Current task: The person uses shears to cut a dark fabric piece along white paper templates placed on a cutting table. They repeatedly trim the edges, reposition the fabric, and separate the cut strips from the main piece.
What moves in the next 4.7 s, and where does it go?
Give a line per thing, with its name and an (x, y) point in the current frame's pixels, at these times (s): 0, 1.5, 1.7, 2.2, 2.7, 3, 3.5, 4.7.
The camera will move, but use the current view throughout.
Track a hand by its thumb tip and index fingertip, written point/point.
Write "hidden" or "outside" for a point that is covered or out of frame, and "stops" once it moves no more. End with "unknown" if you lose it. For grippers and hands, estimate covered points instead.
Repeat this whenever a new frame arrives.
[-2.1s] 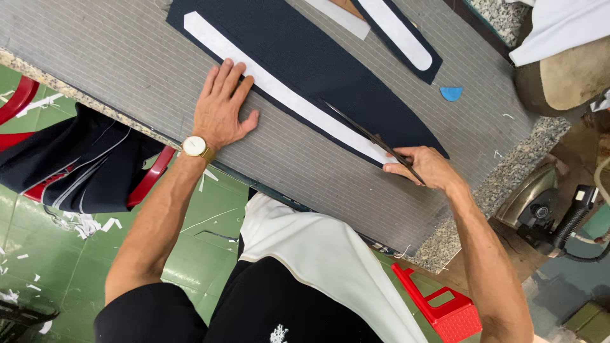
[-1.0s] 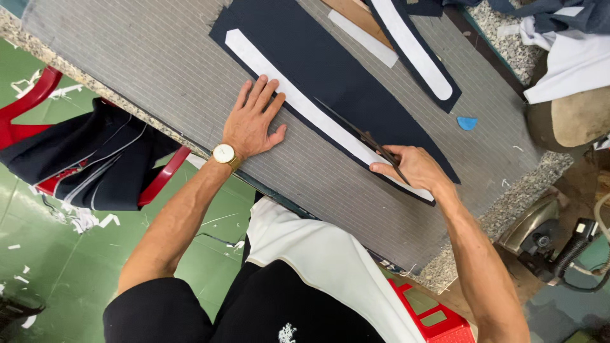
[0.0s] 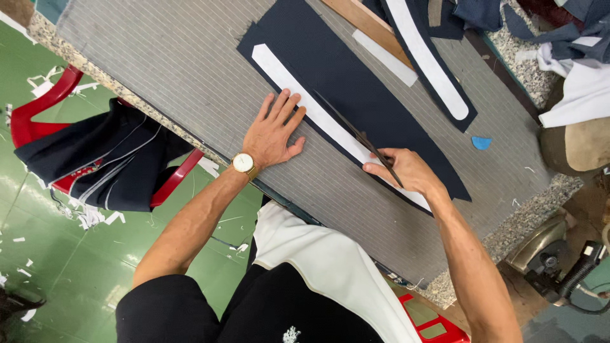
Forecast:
large metal shears: (364, 140) (325, 99) (325, 98) (307, 81) (446, 188) (474, 230) (481, 215) (486, 219)
dark strip with pointed white template: (332, 128) (332, 128) (332, 128) (332, 128) (332, 128) (332, 128) (338, 135) (308, 77)
right hand: (366, 168)/(375, 160) (326, 125)/(335, 126) (324, 124)/(333, 127) (304, 110)/(315, 112) (419, 213)/(440, 205) (452, 243)/(461, 246) (455, 234)/(467, 236) (391, 80)/(395, 98)

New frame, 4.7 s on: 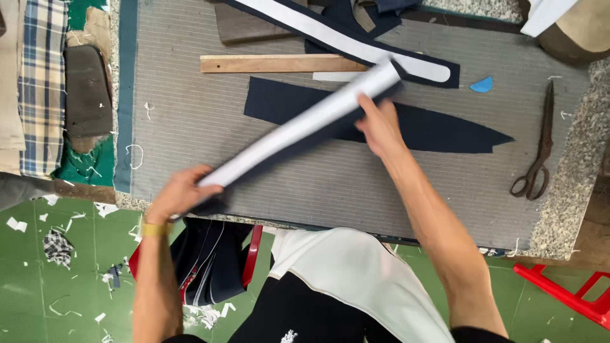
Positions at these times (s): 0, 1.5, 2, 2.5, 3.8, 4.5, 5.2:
dark strip with pointed white template: (297, 129) (187, 117) stops
dark strip with rounded white template: (329, 36) (329, 36) (329, 36) (320, 32) (342, 195) (357, 171) (357, 172)
tapered dark fabric piece: (367, 119) (372, 123) (366, 161) (364, 155) stops
plain dark fabric strip: (307, 145) (229, 108) stops
left hand: (222, 189)/(217, 173) (258, 117)/(253, 118) (252, 143)/(243, 138) (264, 155)/(257, 146) (261, 164)/(260, 165) (248, 147)/(246, 156) (242, 149)/(238, 161)
right hand: (359, 94)/(376, 100) (493, 158)/(497, 153) (491, 173)/(503, 164) (426, 77)/(440, 56) (458, 229)/(457, 225) (476, 186)/(484, 176) (478, 188)/(491, 178)

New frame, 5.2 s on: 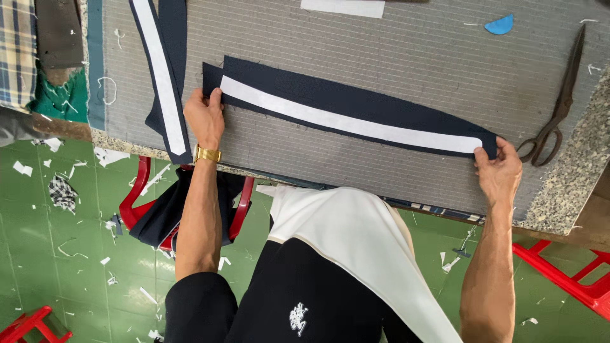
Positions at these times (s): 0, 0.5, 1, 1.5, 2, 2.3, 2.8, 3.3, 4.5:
right hand: (478, 147)/(494, 138) (478, 150)/(494, 140) (479, 149)/(494, 140) (479, 149)/(495, 140) (481, 152)/(494, 144) (496, 147)/(508, 135) (488, 146)/(502, 138) (483, 151)/(497, 142) (515, 160)/(529, 149)

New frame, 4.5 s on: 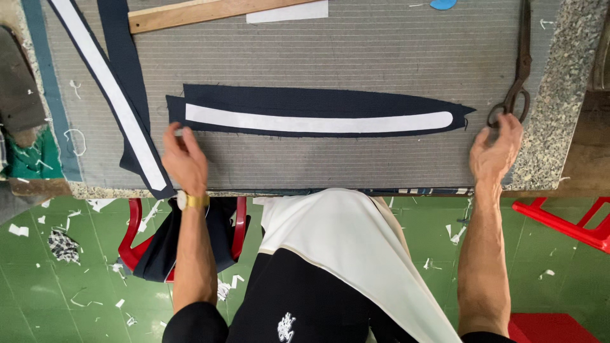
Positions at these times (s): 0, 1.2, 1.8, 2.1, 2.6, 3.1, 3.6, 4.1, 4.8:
large metal shears: (522, 67) (526, 68) (545, 103) (536, 99) (519, 100) (509, 103) (497, 103) (488, 105) (465, 108)
left hand: (185, 129)/(180, 124) (353, 150)/(345, 131) (364, 145)/(351, 129) (364, 145)/(351, 129) (363, 145)/(350, 129) stops
right hand: (488, 128)/(499, 114) (507, 110)/(519, 93) (566, 131)/(553, 108) (581, 110)/(552, 99) (555, 118)/(532, 99) (547, 120)/(523, 101) (530, 121)/(514, 101) (518, 122)/(503, 103) (496, 124)/(485, 109)

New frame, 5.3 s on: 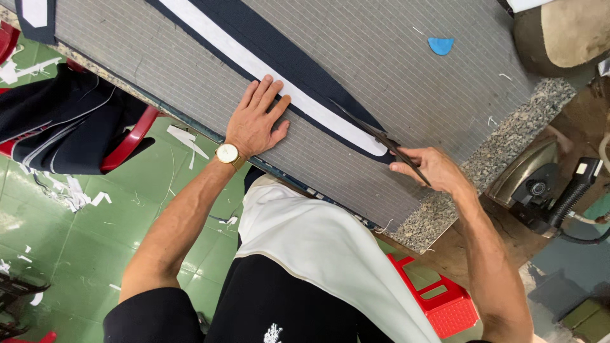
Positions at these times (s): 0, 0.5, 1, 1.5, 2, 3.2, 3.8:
large metal shears: (383, 139) (365, 128) (357, 123) (346, 115) (334, 109) (305, 87) (284, 69)
left hand: (291, 121)/(290, 97) (290, 121)/(291, 97) (289, 120)/(289, 96) (287, 120)/(289, 96) (286, 121)/(286, 96) (220, 74)/(212, 38) (219, 75)/(212, 40)
right hand: (392, 169)/(395, 152) (374, 159)/(377, 143) (363, 152)/(367, 136) (348, 145)/(355, 131) (335, 135)/(347, 124) (312, 116)/(319, 107) (285, 99)/(299, 92)

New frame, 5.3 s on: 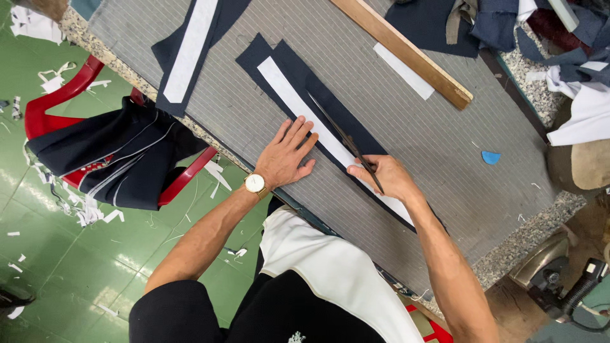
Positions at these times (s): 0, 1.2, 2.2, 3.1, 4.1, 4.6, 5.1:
large metal shears: (350, 143) (328, 119) (412, 158) (484, 214) (485, 220) stops
dark strip with rounded white template: (329, 142) (329, 142) (329, 142) (375, 204) (317, 169) (309, 183) (309, 183)
tapered dark fabric piece: (348, 122) (348, 122) (348, 122) (348, 122) (348, 122) (348, 122) (341, 154)
left hand: (316, 159)/(319, 134) (315, 159)/(317, 135) (302, 134)/(296, 117) (397, 252)/(392, 242) (216, 89)/(214, 90) (304, 131)/(318, 107) (356, 163)/(367, 143)
right hand: (351, 170)/(358, 165) (328, 147)/(335, 147) (392, 189)/(404, 176) (459, 233)/(469, 233) (389, 255)/(405, 250) (428, 240)/(433, 245) (431, 248)/(441, 252)

